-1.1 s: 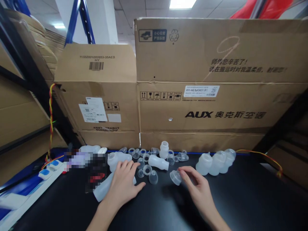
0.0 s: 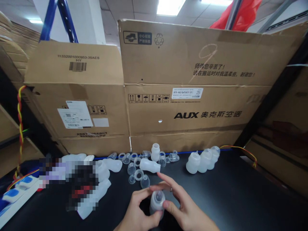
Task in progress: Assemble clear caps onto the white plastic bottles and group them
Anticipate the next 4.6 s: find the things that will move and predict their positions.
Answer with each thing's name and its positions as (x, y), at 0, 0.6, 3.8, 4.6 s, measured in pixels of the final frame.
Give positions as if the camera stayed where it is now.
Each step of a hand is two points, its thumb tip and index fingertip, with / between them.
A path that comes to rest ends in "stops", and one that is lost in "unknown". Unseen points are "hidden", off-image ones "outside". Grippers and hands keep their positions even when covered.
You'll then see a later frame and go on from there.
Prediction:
white plastic bottle: (157, 205) (156, 203) (148, 192) (147, 198)
left hand: (156, 211)/(158, 190) (158, 210)/(162, 192) (142, 188)/(139, 175) (148, 195)/(146, 174)
right hand: (164, 204)/(159, 176) (160, 206)/(158, 176) (142, 207)/(144, 181) (145, 206)/(143, 182)

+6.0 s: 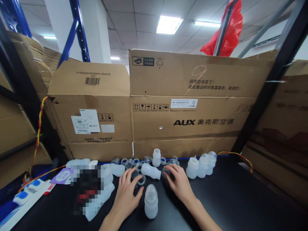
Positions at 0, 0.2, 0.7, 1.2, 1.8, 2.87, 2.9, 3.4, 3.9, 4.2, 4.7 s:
white plastic bottle with nipple: (193, 168) (193, 168) (193, 168) (193, 168) (180, 161) (179, 164) (180, 164) (183, 174) (181, 169) (181, 169) (181, 171)
clear dome cap: (166, 172) (186, 155) (199, 153) (170, 175) (170, 186) (170, 186) (170, 186) (170, 186) (166, 183) (188, 155) (183, 163)
right hand: (166, 172)/(164, 167) (188, 159)/(190, 155) (201, 155)/(204, 151) (171, 172)/(170, 169) (181, 165)/(180, 159) (187, 167)/(190, 155) (188, 165)/(192, 154) (185, 167)/(188, 155) (170, 181)/(170, 179) (188, 154)/(191, 152) (182, 166)/(182, 158)

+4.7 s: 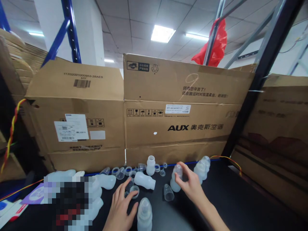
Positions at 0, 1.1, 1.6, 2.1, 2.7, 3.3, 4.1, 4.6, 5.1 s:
white plastic bottle: (144, 219) (145, 219) (163, 218) (181, 189) (182, 186) stops
clear dome cap: (144, 205) (146, 205) (166, 200) (184, 176) stops
white plastic bottle with nipple: (176, 180) (185, 169) stops
clear dome cap: (178, 171) (185, 163) stops
clear screw ring: (134, 191) (134, 191) (134, 191) (134, 191) (134, 192) (140, 189) (145, 207) (144, 211) (148, 211)
left hand: (133, 201)/(138, 194) (148, 228)/(144, 205) (159, 229)/(156, 204) (133, 204)/(141, 195) (132, 203)/(137, 197) (139, 198)/(142, 196) (141, 216)/(146, 206) (141, 217)/(147, 204) (145, 218)/(152, 206)
right hand: (176, 173)/(177, 164) (163, 200)/(159, 191) (168, 212)/(165, 195) (182, 177)/(187, 166) (157, 179)/(158, 171) (159, 188)/(156, 179) (155, 212)/(149, 191) (147, 210)/(144, 209) (153, 203)/(148, 206)

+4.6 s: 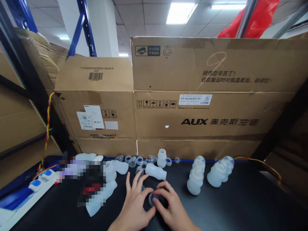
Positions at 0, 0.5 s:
right hand: (156, 199)/(153, 197) (161, 193)/(157, 195)

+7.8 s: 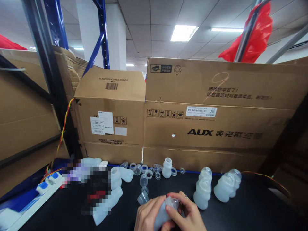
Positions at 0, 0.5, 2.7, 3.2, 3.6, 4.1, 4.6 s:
white plastic bottle: (163, 214) (131, 184) (223, 218) (230, 206) stops
clear screw ring: (172, 204) (134, 173) hidden hidden hidden hidden hidden
clear silicone nipple: hidden hidden (144, 191) (145, 192) (144, 190) (149, 197) (151, 193)
clear screw ring: (149, 174) (149, 174) (149, 174) (149, 174) (156, 189) (156, 196) (151, 194)
left hand: (170, 223)/(165, 198) (133, 183)/(130, 174) (164, 219)/(171, 211) (145, 189)/(146, 187) (144, 188)/(145, 190) (148, 200)/(151, 194) (141, 201)/(145, 178)
right hand: (166, 206)/(166, 198) (151, 184)/(149, 178) (219, 212)/(241, 194) (163, 190)/(157, 179) (157, 197)/(156, 197) (158, 204)/(156, 182) (151, 203)/(149, 182)

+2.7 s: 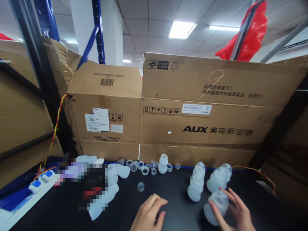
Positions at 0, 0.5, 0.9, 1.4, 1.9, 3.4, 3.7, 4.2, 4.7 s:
clear dome cap: hidden (147, 222) (147, 222) hidden hidden hidden (151, 203) (151, 174) (151, 174)
white plastic bottle: (215, 210) (222, 198) stops
white plastic bottle: (163, 164) (163, 164) (163, 164) (163, 164) (163, 164) (163, 164) (163, 164) (162, 165) (156, 187)
clear silicone nipple: (141, 187) (141, 188) (140, 185) (145, 192) (147, 189) (146, 193) (140, 180) stops
clear screw ring: (145, 170) (145, 170) (151, 184) (152, 191) (147, 189) (146, 193) (140, 181) (143, 180) (143, 179)
left hand: (159, 212)/(166, 205) (141, 185)/(142, 183) (140, 184)/(141, 186) (144, 195)/(147, 190) (137, 196)/(142, 174) (148, 195)/(149, 190) (142, 183)/(140, 176) (142, 183)/(133, 170) (141, 181)/(138, 172)
right hand: (211, 204)/(231, 188) (158, 185)/(153, 175) (153, 192)/(151, 192) (153, 199)/(152, 178) (147, 198)/(146, 178) unknown

